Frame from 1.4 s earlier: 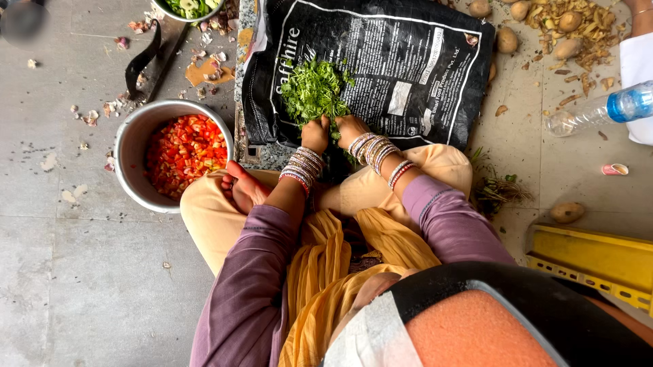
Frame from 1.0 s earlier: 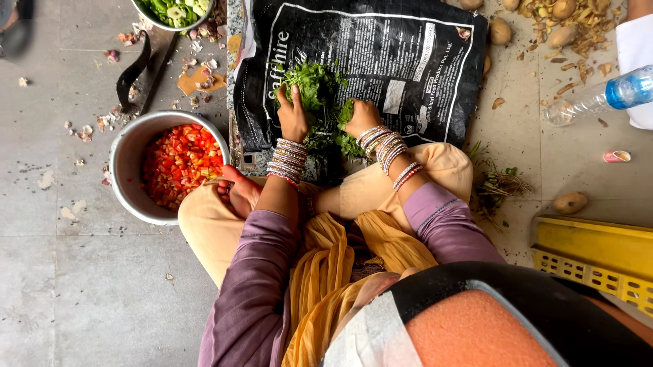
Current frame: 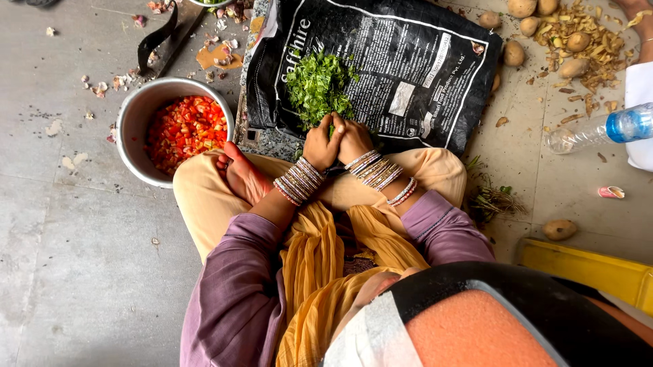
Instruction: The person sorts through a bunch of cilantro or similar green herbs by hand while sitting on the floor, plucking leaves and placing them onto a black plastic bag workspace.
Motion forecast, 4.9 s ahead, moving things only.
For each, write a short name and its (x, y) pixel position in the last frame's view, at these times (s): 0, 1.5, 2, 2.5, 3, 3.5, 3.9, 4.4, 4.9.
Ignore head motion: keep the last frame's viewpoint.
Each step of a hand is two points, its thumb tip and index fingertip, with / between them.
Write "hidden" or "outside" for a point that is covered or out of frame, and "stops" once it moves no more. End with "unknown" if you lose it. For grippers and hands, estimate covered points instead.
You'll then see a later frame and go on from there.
bunch of cilantro: (333, 131) (335, 119) (334, 119) (355, 116) (342, 119) (339, 144) (335, 136) (333, 127) (335, 120)
left hand: (344, 127)/(332, 118) (329, 105)/(328, 111) (324, 101)/(324, 106) (291, 76)/(283, 76) (346, 124)/(333, 119) (337, 124)/(333, 119) (326, 113)/(320, 111) (328, 109)/(330, 110) (330, 105)/(329, 114)
right hand: (336, 134)/(334, 113) (344, 126)/(340, 117) (345, 121)/(342, 110) (356, 119)/(368, 89) (343, 129)/(342, 109) (329, 163)/(332, 111) (328, 147)/(333, 122) (343, 134)/(340, 126) (344, 131)/(341, 121)

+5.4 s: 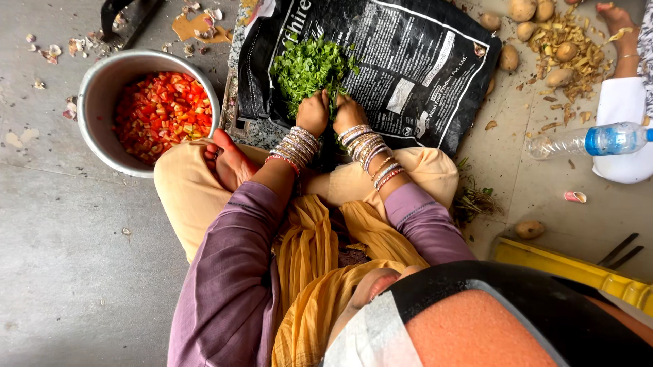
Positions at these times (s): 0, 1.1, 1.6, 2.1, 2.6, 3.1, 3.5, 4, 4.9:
bunch of cilantro: (333, 108) (355, 105) (345, 105) (346, 120) (324, 112) (318, 107) (319, 102) (317, 95) (329, 94)
left hand: (326, 92)/(322, 102) (307, 60)/(304, 64) (349, 108)/(337, 99) (351, 111)/(346, 106) (317, 89)/(315, 100) (309, 87)/(309, 98) (310, 87)/(310, 100) (310, 86)/(307, 100) (295, 55)/(285, 52)
right hand: (338, 117)/(335, 101) (347, 106)/(359, 87) (343, 110)/(345, 79) (333, 127)/(345, 83) (323, 118)/(327, 106) (321, 118)/(324, 111) (326, 114)/(328, 112) (323, 113)/(323, 107) (332, 102)/(334, 83)

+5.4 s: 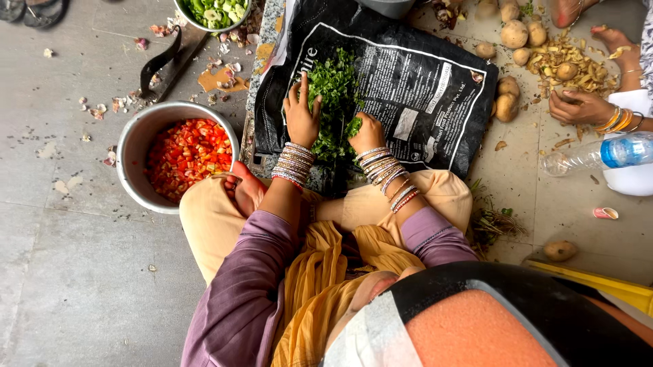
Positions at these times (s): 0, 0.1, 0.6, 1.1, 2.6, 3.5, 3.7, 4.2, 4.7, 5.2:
bunch of cilantro: (353, 127) (353, 127) (349, 132) (356, 140) (335, 140) (333, 129) (342, 126) (344, 123) (345, 122) (319, 132)
left hand: (320, 96)/(304, 71) (320, 102)/(306, 77) (314, 107)/(317, 115) (348, 133)/(351, 136) (327, 122)/(326, 123) (326, 107)/(324, 114) (335, 100)/(334, 110) (313, 89)/(299, 86) (328, 90)/(326, 91) (335, 137)/(321, 128)
right hand: (352, 135)/(358, 114) (349, 134)/(358, 112) (341, 133)/(348, 120) (361, 149)/(351, 119) (339, 150)/(341, 146) (341, 139)/(343, 136) (351, 128)/(348, 121) (351, 129)/(348, 109) (344, 130)/(354, 114) (329, 141)/(329, 126)

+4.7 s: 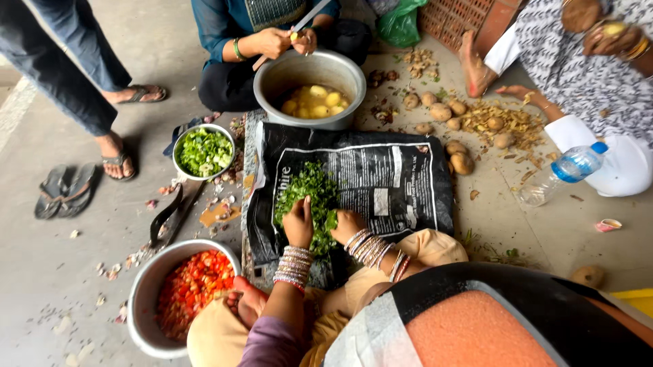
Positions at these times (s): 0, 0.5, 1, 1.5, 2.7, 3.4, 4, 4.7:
bunch of cilantro: (331, 220) (308, 234) (324, 238) (321, 234) (334, 216) (324, 215) (333, 210) (343, 206)
left hand: (307, 198)/(306, 200) (320, 234)/(308, 230) (313, 226)/(318, 232) (310, 220)/(314, 226) (304, 203)/(297, 205) (313, 210)/(307, 202) (326, 208)/(321, 203) (308, 208)/(305, 206)
right hand: (331, 227)/(336, 212) (320, 240)/(316, 227) (332, 237)/(328, 231) (331, 237)/(330, 236) (332, 226)/(337, 203) (329, 221)/(325, 200) (335, 212)/(337, 206) (344, 204)/(346, 199)

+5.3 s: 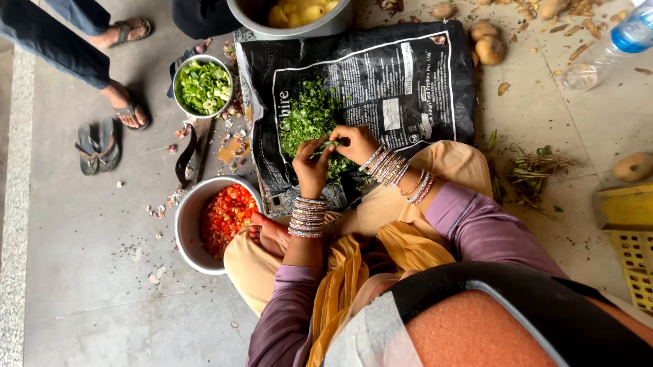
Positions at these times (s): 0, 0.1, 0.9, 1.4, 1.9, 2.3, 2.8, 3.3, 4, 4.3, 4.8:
bunch of cilantro: (332, 144) (328, 143) (331, 156) (333, 160) hidden hidden hidden hidden hidden hidden hidden
thin cilantro sprig: hidden hidden hidden hidden hidden hidden (370, 122) (379, 128) (346, 136) (337, 143) (333, 151)
left hand: (332, 148)/(321, 137) (327, 146)/(323, 141) (327, 159)/(325, 155) (329, 164)/(328, 159) (315, 146)/(317, 128) (320, 144)/(315, 136) (317, 143)/(309, 132) (316, 142)/(310, 135) (330, 145)/(333, 131) (332, 148)/(332, 142) (323, 143)/(319, 140)
right hand: (332, 147)/(331, 139) (332, 147)/(332, 138) (336, 157)/(333, 152) (338, 162)/(338, 158) (353, 135)/(343, 125) (364, 181)/(368, 168) (372, 115)/(378, 107) (389, 128)/(384, 122) (350, 138)/(353, 138) (341, 144)/(346, 144) (336, 149)/(342, 150)

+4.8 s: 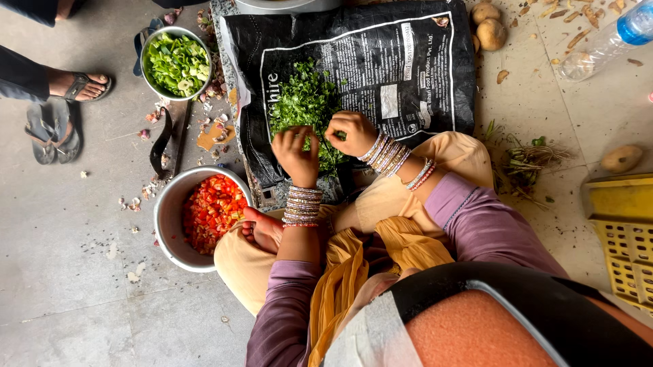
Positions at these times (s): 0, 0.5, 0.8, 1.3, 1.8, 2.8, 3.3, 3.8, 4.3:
left hand: (312, 129)/(308, 126) (321, 132)/(321, 125) (313, 127)/(311, 126) (311, 130)/(309, 124) (314, 132)/(311, 129) (319, 129)/(319, 124) (305, 128)/(302, 124) (316, 130)/(318, 116) (319, 130)/(316, 126)
right hand: (326, 135)/(332, 135) (328, 130)/(330, 125) (328, 135)/(330, 120) (332, 124)/(333, 122) (330, 129)/(332, 126) (330, 130)/(329, 126) (324, 133)/(328, 132) (331, 127)/(332, 123) (331, 130)/(329, 126)

